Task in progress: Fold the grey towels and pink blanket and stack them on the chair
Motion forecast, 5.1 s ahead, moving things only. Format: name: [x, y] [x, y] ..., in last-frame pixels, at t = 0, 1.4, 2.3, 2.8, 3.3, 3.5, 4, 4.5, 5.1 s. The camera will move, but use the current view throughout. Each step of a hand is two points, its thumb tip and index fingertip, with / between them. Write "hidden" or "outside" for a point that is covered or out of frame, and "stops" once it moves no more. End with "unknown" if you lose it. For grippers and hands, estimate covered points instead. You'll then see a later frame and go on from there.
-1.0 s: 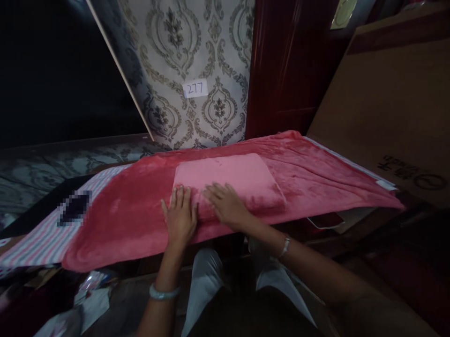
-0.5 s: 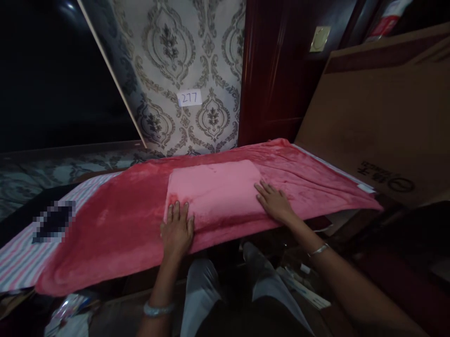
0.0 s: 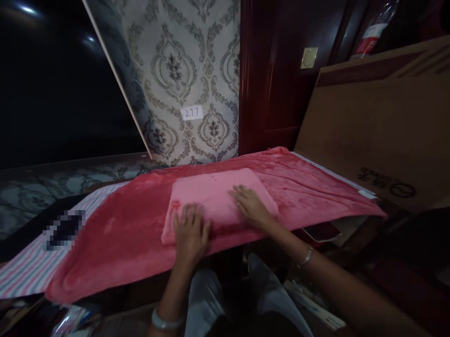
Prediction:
left hand: [205, 223]/[202, 208] [201, 237]/[198, 220] [202, 208]/[207, 197] [191, 184]/[191, 180] [189, 207]/[188, 197] [187, 217]/[186, 206] [186, 215]/[185, 203] [182, 224]/[184, 213] [173, 240]/[179, 219]
right hand: [238, 203]/[228, 192] [209, 202]/[202, 193] [192, 241]/[180, 227] [192, 239]/[180, 224] [193, 240]/[182, 226] [199, 231]/[192, 219] [267, 205]/[265, 200] [269, 204]/[265, 199] [270, 223]/[264, 202]

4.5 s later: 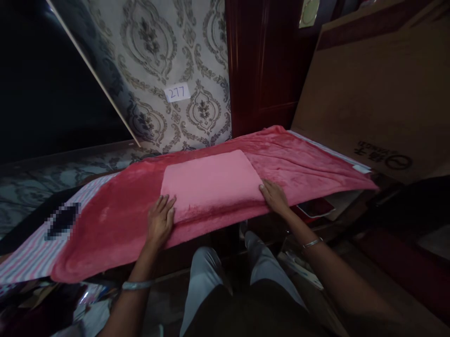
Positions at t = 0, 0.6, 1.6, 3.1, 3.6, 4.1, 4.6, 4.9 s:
folded pink fleece blanket: [211, 185] [209, 186] [203, 175] [207, 201] [206, 197] stops
left hand: [173, 209]/[175, 199] [166, 225]/[171, 205] [143, 195]/[146, 183] [163, 165]/[164, 168] [207, 189]/[207, 179] [230, 269]/[243, 245] [192, 180]/[190, 171] [191, 184]/[190, 175]
right hand: [260, 185]/[257, 180] [260, 203]/[254, 183] [263, 171]/[256, 162] [238, 156]/[237, 150] [206, 177]/[199, 174] [207, 178]/[199, 174] [205, 175]/[201, 170] [202, 199]/[197, 188]

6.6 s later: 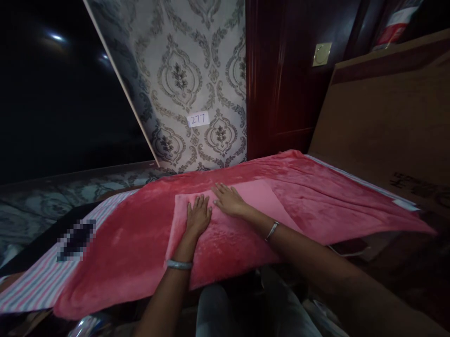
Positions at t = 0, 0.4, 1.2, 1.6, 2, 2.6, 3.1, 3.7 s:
left hand: [209, 208]/[207, 197] [203, 207]/[202, 198] [195, 236]/[186, 224] [195, 236]/[187, 224] [201, 204]/[194, 195] [204, 205]/[198, 196] [204, 202]/[197, 194] [193, 234]/[193, 223]
right hand: [215, 202]/[212, 190] [216, 208]/[214, 196] [228, 197]/[226, 189] [249, 189]/[248, 178] [222, 217]/[219, 205] [225, 246]/[220, 225] [256, 214]/[251, 198] [203, 270]/[198, 245]

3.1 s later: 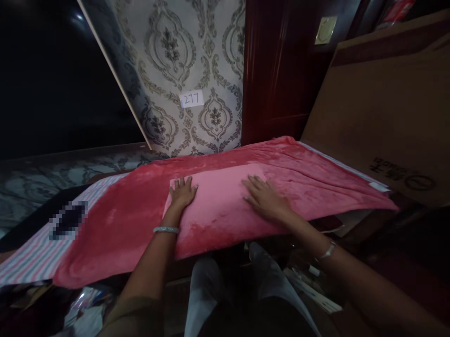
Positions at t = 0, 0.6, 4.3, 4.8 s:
folded pink fleece blanket: [221, 206] [221, 206] [223, 210] [226, 218]
left hand: [196, 185]/[190, 177] [186, 214]/[186, 204] unknown
right hand: [246, 195]/[243, 181] [196, 244]/[191, 223] [290, 191]/[284, 192] [266, 227]/[252, 234]

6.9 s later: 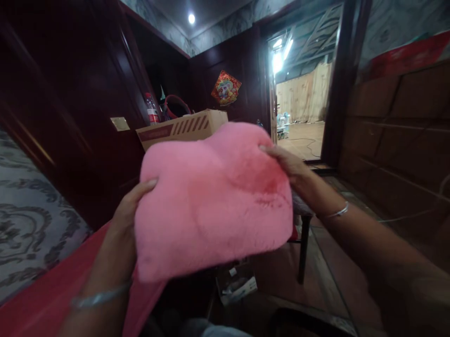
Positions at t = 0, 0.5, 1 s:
folded pink fleece blanket: [213, 200] [271, 180] [264, 180]
left hand: [153, 186]/[162, 185] [233, 169]/[232, 169] [225, 168]/[224, 165]
right hand: [256, 147]/[247, 151] [296, 156]/[292, 159] [290, 151]/[288, 152]

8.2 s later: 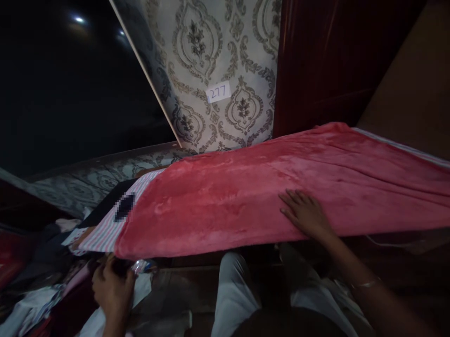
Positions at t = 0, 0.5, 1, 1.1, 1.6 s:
right hand: [282, 208]/[280, 196] [280, 205]/[279, 192] [281, 205]/[279, 192] [282, 208]/[280, 194] [302, 232]/[289, 209]

